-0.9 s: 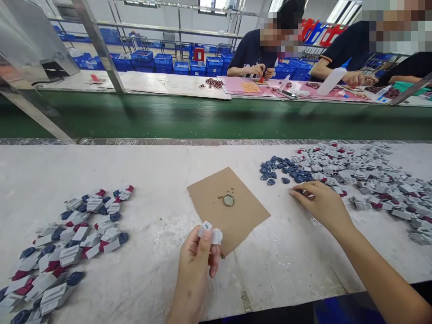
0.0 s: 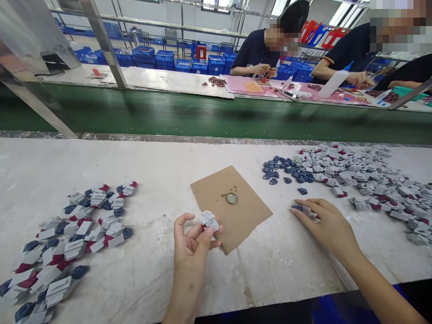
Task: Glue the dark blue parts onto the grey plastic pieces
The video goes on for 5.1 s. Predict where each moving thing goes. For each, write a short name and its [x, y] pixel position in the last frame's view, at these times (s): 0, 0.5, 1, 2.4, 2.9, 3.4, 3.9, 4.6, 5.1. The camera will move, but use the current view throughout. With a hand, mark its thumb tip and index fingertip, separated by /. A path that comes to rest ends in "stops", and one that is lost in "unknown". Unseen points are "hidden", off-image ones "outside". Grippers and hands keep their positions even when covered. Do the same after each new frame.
dark blue part: [298, 208] [269, 194] [247, 196] [215, 218] [214, 224] hidden hidden hidden hidden
grey plastic piece: hidden hidden hidden hidden hidden [376, 198] [326, 220] [231, 230] [229, 236]
left hand: [211, 224]/[198, 218] [211, 226]/[206, 219] [213, 227]/[208, 220] [214, 228]/[209, 223] [213, 229]/[208, 228] unknown
right hand: [296, 210]/[293, 202] [275, 196]/[270, 194] [250, 198]/[241, 188] [224, 221]/[212, 215] [219, 224]/[211, 224] [353, 198]/[347, 189] [342, 217]/[325, 217] [301, 180]/[303, 178] [297, 180]/[298, 180]

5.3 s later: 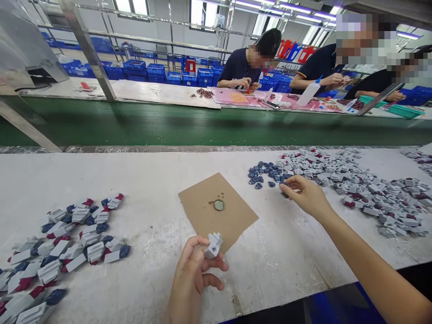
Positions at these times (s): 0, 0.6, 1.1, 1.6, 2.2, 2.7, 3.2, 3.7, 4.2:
grey plastic piece: [213, 245] [195, 242] [191, 246] [191, 244] [191, 246] [191, 247] [192, 245] [192, 246] [191, 249]
dark blue part: [284, 188] [259, 213] [262, 211] [253, 211] [249, 204] [249, 202] [224, 200] [214, 213] [202, 235]
left hand: [204, 243]/[208, 246] [200, 243]/[196, 236] [201, 245]/[196, 245] [201, 244]/[196, 244] [201, 244]/[197, 245] [201, 244]/[198, 245] [202, 245]/[197, 245] [200, 247]/[195, 244] [203, 250]/[194, 246]
right hand: [279, 185]/[282, 186] [260, 217]/[258, 212] [262, 214]/[256, 215] [254, 214]/[249, 208] [252, 206]/[245, 204] [248, 203]/[247, 205] [228, 203]/[221, 202] [217, 214]/[210, 210] [210, 237]/[198, 232]

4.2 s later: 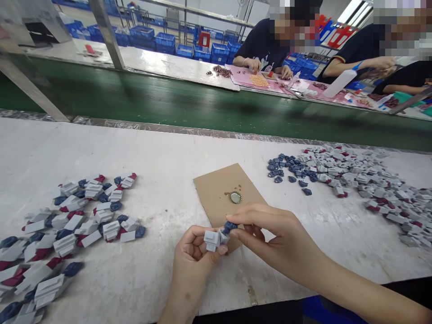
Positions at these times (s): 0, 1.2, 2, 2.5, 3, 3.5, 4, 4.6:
grey plastic piece: [215, 239] [197, 229] hidden hidden hidden hidden hidden hidden
dark blue part: [229, 227] [201, 239] hidden hidden hidden hidden hidden hidden
grey plastic piece: hidden hidden [368, 200] [287, 243] [219, 227] [227, 227] [224, 239] [221, 237]
dark blue part: [306, 191] [306, 191] [306, 191] [306, 191] [311, 183] [293, 195] [271, 209] [236, 197]
left hand: [229, 241]/[218, 236] [199, 229]/[208, 222] unknown
right hand: [238, 230]/[225, 223] [332, 199]/[321, 195] [361, 197]/[360, 196] [329, 220]/[313, 187] [306, 183]/[305, 183] [301, 192]/[299, 190] [277, 211]/[271, 210] [243, 198]/[235, 196]

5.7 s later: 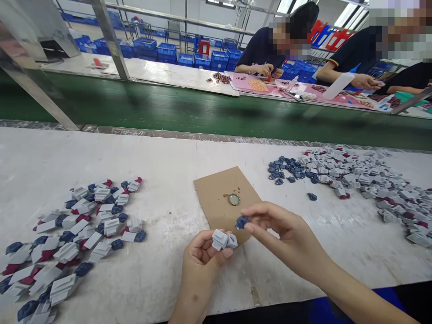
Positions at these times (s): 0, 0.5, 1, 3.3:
grey plastic piece: [224, 239] [223, 244] [227, 243] [141, 237]
dark blue part: [242, 221] [237, 234] [237, 236] hidden
left hand: [233, 244]/[224, 234] [236, 250]/[226, 241] [238, 248]/[228, 244] unknown
right hand: [245, 223]/[239, 213] [247, 236]/[235, 237] [244, 237]/[235, 242] [313, 193]/[306, 191]

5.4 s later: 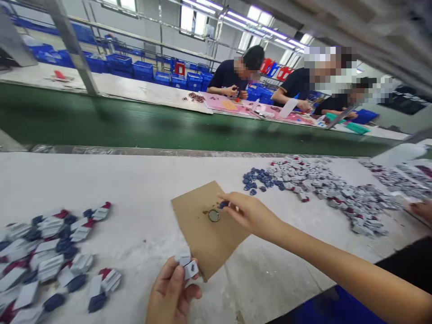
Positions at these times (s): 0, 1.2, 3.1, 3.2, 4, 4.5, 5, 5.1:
grey plastic piece: [187, 265] [192, 278] hidden hidden [84, 280] stops
dark blue part: [223, 204] [208, 259] hidden hidden [74, 275] stops
grey plastic piece: hidden hidden [308, 200] [292, 218] [197, 256] [194, 249] [190, 250] [191, 251]
dark blue part: hidden hidden hidden hidden [266, 188] [249, 196] [223, 218] [221, 222]
left hand: [188, 266]/[185, 261] [208, 277]/[197, 272] unknown
right hand: [227, 208]/[214, 201] [211, 261]/[195, 258] [302, 202]/[300, 199] [295, 223]/[293, 213] [266, 190]/[263, 184] [250, 189]/[245, 195] [223, 214]/[221, 222] [219, 217]/[217, 219]

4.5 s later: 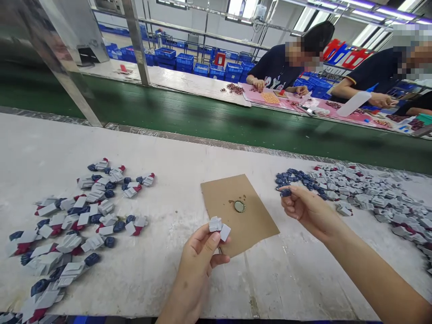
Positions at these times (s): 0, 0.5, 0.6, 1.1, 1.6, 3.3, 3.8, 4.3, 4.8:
grey plastic piece: [219, 228] [216, 228] [216, 228] [218, 234] [222, 242] [162, 223] stops
dark blue part: [286, 192] [252, 208] [249, 211] [239, 204] [234, 225] hidden [155, 233] stops
grey plastic piece: [344, 209] [344, 209] [344, 209] [344, 209] [344, 209] [360, 204] [282, 229] [226, 218] [209, 223]
dark blue part: hidden hidden hidden hidden hidden hidden hidden [317, 205] [293, 210]
left hand: [219, 230]/[223, 224] [217, 229]/[220, 225] [215, 229]/[220, 225] [222, 235]/[221, 230] [226, 248]/[223, 233] unknown
right hand: [288, 186]/[279, 192] [253, 203]/[248, 211] [248, 205]/[244, 208] [243, 205]/[239, 205] [241, 229]/[233, 225] [343, 202]/[343, 195] [326, 219]/[313, 197] [313, 206]/[310, 201] [294, 207]/[289, 202]

